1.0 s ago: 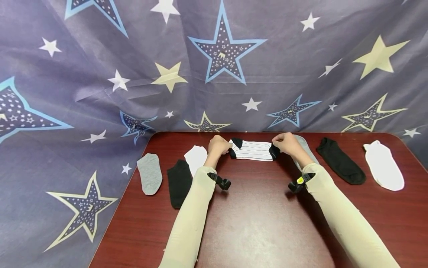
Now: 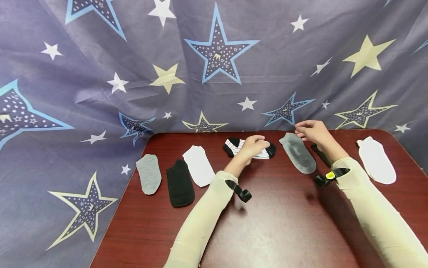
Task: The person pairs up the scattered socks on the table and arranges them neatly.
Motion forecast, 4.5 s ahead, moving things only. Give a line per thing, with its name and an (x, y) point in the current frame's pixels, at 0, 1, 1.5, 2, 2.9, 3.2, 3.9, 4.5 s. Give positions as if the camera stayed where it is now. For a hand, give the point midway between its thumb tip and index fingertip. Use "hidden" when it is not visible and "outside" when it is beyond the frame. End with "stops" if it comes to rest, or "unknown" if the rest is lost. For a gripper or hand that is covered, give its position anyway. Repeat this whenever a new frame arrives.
left hand: (261, 140) (282, 151) (282, 154) (282, 155) (284, 155) (282, 156) (284, 153) (283, 149)
right hand: (289, 128) (297, 136) (297, 139) (298, 140) (293, 148) (292, 147) (290, 144) (286, 145)

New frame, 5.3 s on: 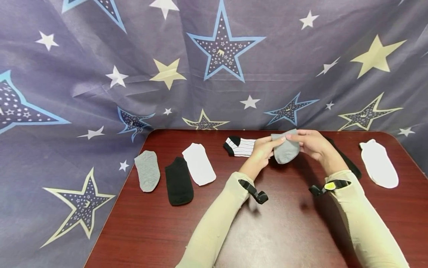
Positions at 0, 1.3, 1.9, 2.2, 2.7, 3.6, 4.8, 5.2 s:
gray ankle sock: (286, 147) (268, 144) (267, 142) (266, 140) (263, 137) (257, 137) (258, 143) (257, 145)
left hand: (279, 137) (260, 132) (254, 131) (253, 131) (249, 129) (240, 125) (231, 139) (230, 139)
right hand: (280, 136) (265, 143) (267, 142) (268, 141) (268, 143) (266, 146) (271, 139) (271, 142)

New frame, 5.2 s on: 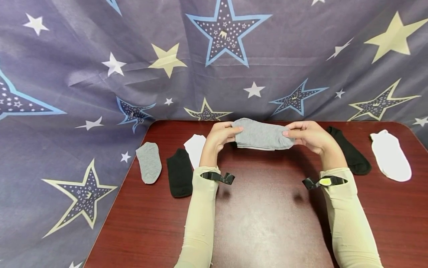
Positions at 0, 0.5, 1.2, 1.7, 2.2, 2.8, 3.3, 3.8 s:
white striped sock with black heel and toe: (257, 149) (257, 149) (257, 149) (257, 149) (257, 149) (253, 133) stops
gray ankle sock: (262, 136) (264, 137) (263, 146) (262, 152) stops
left hand: (234, 130) (234, 128) (233, 140) (233, 147) (233, 149) (233, 146) stops
right hand: (277, 133) (277, 135) (273, 142) (271, 147) stops

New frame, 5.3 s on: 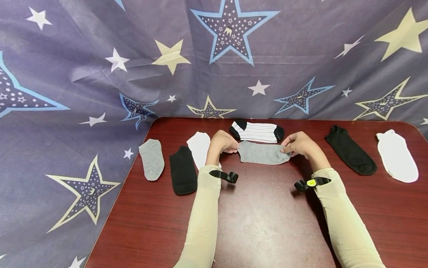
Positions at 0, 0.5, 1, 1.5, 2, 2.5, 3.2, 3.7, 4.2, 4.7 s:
gray ankle sock: (263, 153) (263, 153) (262, 154) (262, 163) stops
left hand: (233, 147) (233, 147) (233, 146) (227, 129) (198, 115) (156, 127) (140, 145) (139, 145) (139, 150) (141, 154)
right hand: (276, 150) (276, 149) (275, 148) (275, 143) (261, 125) (213, 128) (174, 149) (166, 157) (163, 158) (161, 159)

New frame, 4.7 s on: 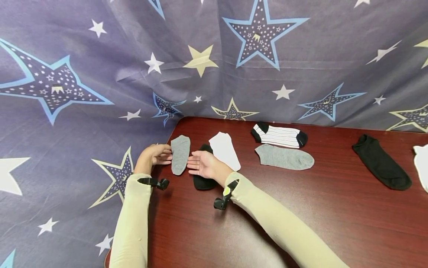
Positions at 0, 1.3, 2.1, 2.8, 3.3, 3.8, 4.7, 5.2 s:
gray ankle sock: (180, 155) (186, 149) (196, 148) (207, 144) (219, 135) (237, 127) (259, 122) (266, 119)
left hand: (166, 150) (177, 154) (187, 149) (197, 142) (211, 130) unknown
right hand: (185, 155) (190, 150) (195, 148) (201, 147) (214, 138) (231, 135) (260, 129) (273, 125)

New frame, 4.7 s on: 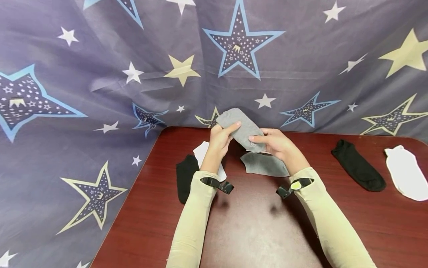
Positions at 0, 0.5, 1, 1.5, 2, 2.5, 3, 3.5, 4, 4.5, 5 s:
gray ankle sock: (242, 130) (250, 127) (254, 126) (254, 126) (260, 129) (265, 131) (269, 135) (271, 139) (271, 145) (272, 149) (271, 153)
left hand: (232, 121) (233, 122) (236, 121) (232, 119) (235, 121) (237, 125) (242, 130) (242, 136) (242, 141) (243, 146) (243, 149)
right hand: (244, 137) (256, 132) (265, 125) (266, 122) (273, 122) (277, 126) (281, 128) (282, 132) (281, 137) (278, 141) (279, 144)

